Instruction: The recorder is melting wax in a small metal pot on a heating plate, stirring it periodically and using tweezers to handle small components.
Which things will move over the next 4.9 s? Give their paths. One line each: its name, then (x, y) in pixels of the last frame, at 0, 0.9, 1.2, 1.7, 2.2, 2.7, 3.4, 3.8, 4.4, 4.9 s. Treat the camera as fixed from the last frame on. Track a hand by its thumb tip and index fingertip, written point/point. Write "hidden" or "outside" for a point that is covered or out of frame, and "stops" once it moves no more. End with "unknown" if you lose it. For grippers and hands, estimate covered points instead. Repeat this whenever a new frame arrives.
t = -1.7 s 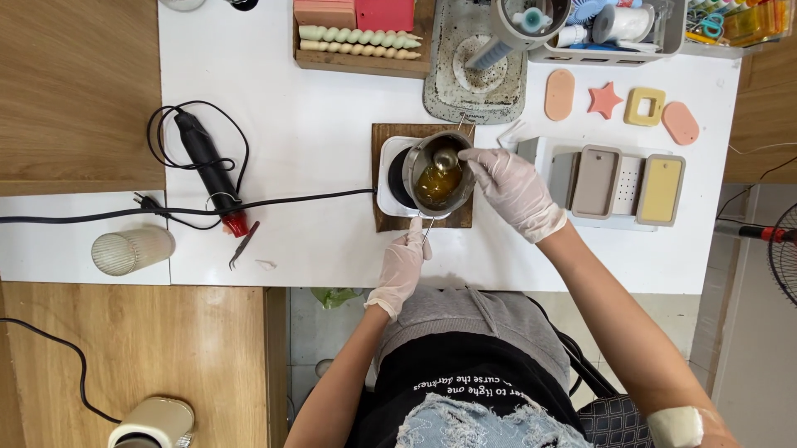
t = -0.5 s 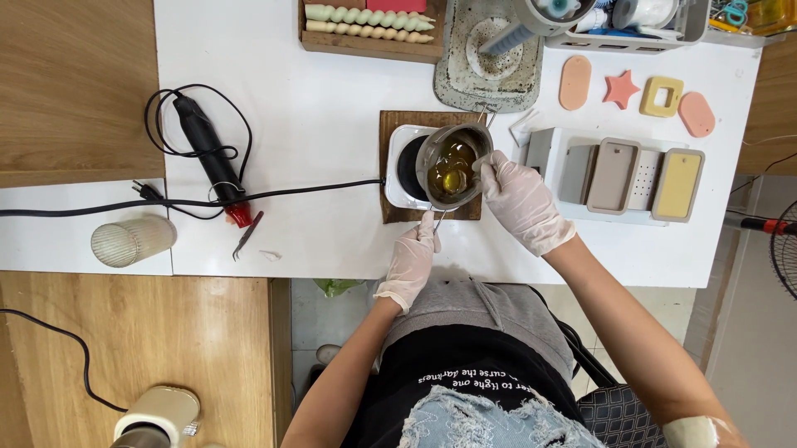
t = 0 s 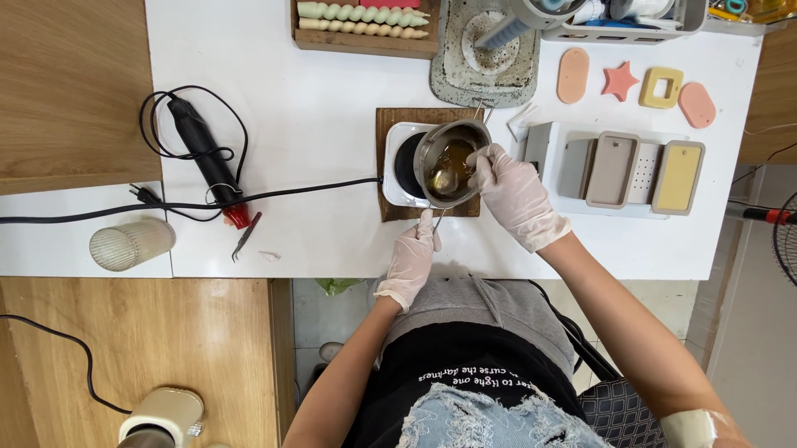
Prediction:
small steel melting pot with wire handle: (451, 163) (449, 162) (448, 163) (449, 162) (445, 163) (442, 161) (441, 159) (440, 161) (437, 163) (433, 162)
metal stirring spoon: (457, 173) (472, 171) (471, 170) (460, 172) (455, 173) (461, 157) (457, 146) (459, 143) (455, 147) (445, 144)
left hand: (429, 213)/(434, 250) (427, 213)/(433, 251) (428, 213)/(433, 252) (428, 213)/(433, 251) (426, 214)/(432, 253) (422, 213)/(433, 252) (411, 201)/(420, 242) (407, 199)/(408, 243) (407, 199)/(407, 241) (400, 198)/(406, 228)
right hand: (480, 161)/(478, 161) (477, 158)/(480, 155) (476, 155)/(480, 154) (472, 156)/(475, 156) (472, 157)/(473, 156) (479, 147)/(473, 148) (475, 144)/(470, 143) (473, 138)/(469, 136) (468, 142)/(464, 141) (464, 143)/(460, 130)

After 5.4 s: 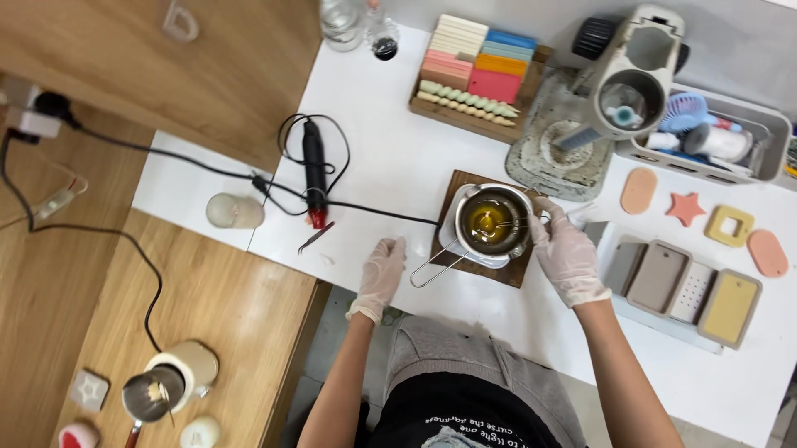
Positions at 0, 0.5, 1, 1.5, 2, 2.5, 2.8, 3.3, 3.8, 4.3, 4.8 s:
curved metal tweezers: (316, 236) (311, 234) (325, 250) (529, 303) (594, 294) (620, 296) (609, 297) (608, 299) (606, 295) (606, 287) (581, 268)
black heat gun with red nozzle: (315, 172) (315, 172) (315, 172) (315, 172) (315, 172) (315, 172) (315, 172) (321, 162) (319, 143) stops
left hand: (402, 240)/(405, 251) (304, 246)/(299, 237) (321, 263)/(317, 258) (504, 342)/(468, 330) outside (338, 272)/(325, 280) (326, 233)/(305, 231) (330, 194)/(313, 196) (317, 178)/(331, 171) (319, 215)/(344, 201) (421, 246)/(424, 250)
right hand: (532, 220)/(542, 202) (545, 230)/(554, 210) (545, 272)/(554, 243) (529, 302)/(497, 292) (581, 295)/(563, 285) (609, 290)/(590, 282) (598, 290)/(579, 283) (597, 291)/(580, 284) (595, 287)/(578, 282) (592, 278)/(576, 274) (567, 262)/(559, 256)

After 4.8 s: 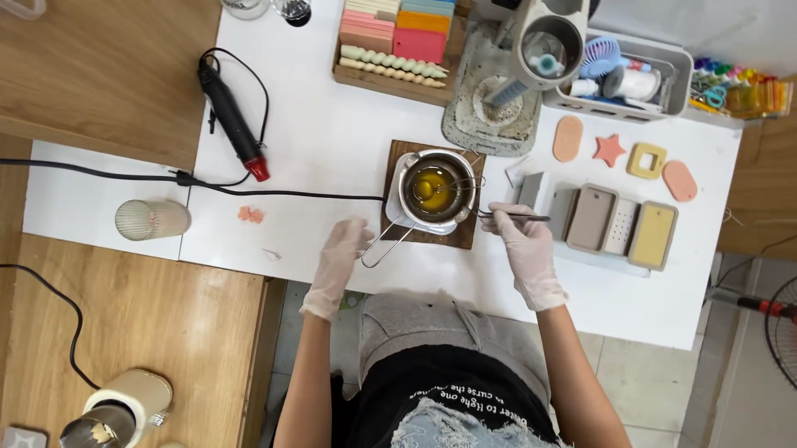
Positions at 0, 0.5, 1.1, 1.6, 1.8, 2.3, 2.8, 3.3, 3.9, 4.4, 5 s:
curved metal tweezers: (514, 217) (503, 225) (465, 234) (466, 235) (468, 235) (470, 234) (471, 233) stops
left hand: (355, 220)/(362, 223) (400, 215)/(414, 237) stops
right hand: (502, 213)/(494, 208) (487, 224)/(482, 214) (453, 234)/(450, 219) (453, 234)/(451, 221) (454, 234)/(451, 222) (454, 233)/(453, 223) stops

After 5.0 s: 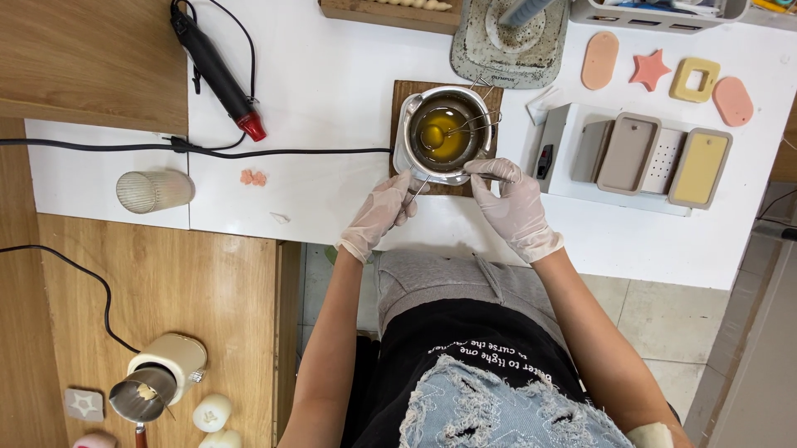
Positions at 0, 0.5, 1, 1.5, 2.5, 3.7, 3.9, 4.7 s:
curved metal tweezers: (489, 177) (504, 194) (482, 193) (477, 188) (520, 166) (529, 158) stops
right hand: (474, 180)/(470, 169) (482, 196)/(479, 187) (465, 193)/(470, 184) (463, 189)/(468, 181) (495, 168)/(497, 159) (511, 157)/(507, 154) (510, 157)/(505, 155) (513, 150)/(512, 152)

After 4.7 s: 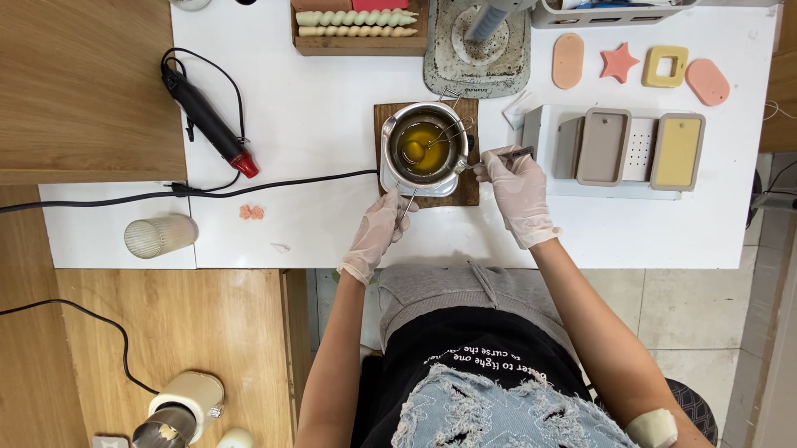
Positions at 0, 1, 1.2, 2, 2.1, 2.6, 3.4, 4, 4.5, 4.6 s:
curved metal tweezers: (503, 157) (503, 159) (502, 161) (495, 160) (496, 157) (498, 167) (494, 164) (485, 151) (487, 164) (486, 162)
right hand: (487, 154)/(487, 157) (490, 155)/(489, 158) (488, 160)/(488, 162) (478, 159)/(477, 162) (480, 157)/(479, 159) (482, 170)/(479, 166) (481, 167)/(480, 164) (470, 158)/(472, 148) (473, 168)/(477, 161) (473, 166)/(478, 158)

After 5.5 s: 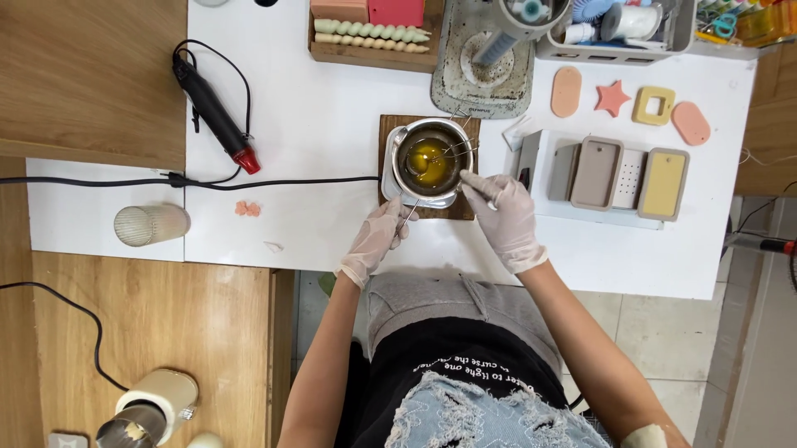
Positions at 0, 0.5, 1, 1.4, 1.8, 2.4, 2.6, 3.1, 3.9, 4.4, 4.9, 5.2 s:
metal stirring spoon: (443, 153) (443, 153) (443, 153) (432, 156) (428, 155) (428, 156) (425, 155) (431, 148) (442, 151) stops
curved metal tweezers: (478, 193) (462, 189) (459, 176) (454, 158) (442, 150) (437, 151) (435, 151) (445, 147) (465, 177) (465, 171) (445, 192) (424, 185)
left hand: (397, 195)/(414, 219) (396, 193)/(413, 214) (393, 199)/(405, 214) (375, 223)/(380, 227) (358, 249)/(366, 248) (358, 256)/(367, 256) (357, 256)/(366, 254) (359, 245)/(370, 244) (385, 201)/(367, 189) (430, 206)/(429, 204) (446, 199)/(466, 203) (409, 184)/(430, 191)
right hand: (464, 188)/(464, 173) (459, 198)/(460, 179) (472, 177)/(463, 170) (452, 164)/(446, 149) (439, 155)/(440, 145) (437, 155)/(440, 146) (434, 153)/(438, 144) (452, 148)/(455, 142) (465, 186)/(470, 176) (474, 190)/(478, 181) (477, 220)/(465, 211) (546, 143)/(540, 134)

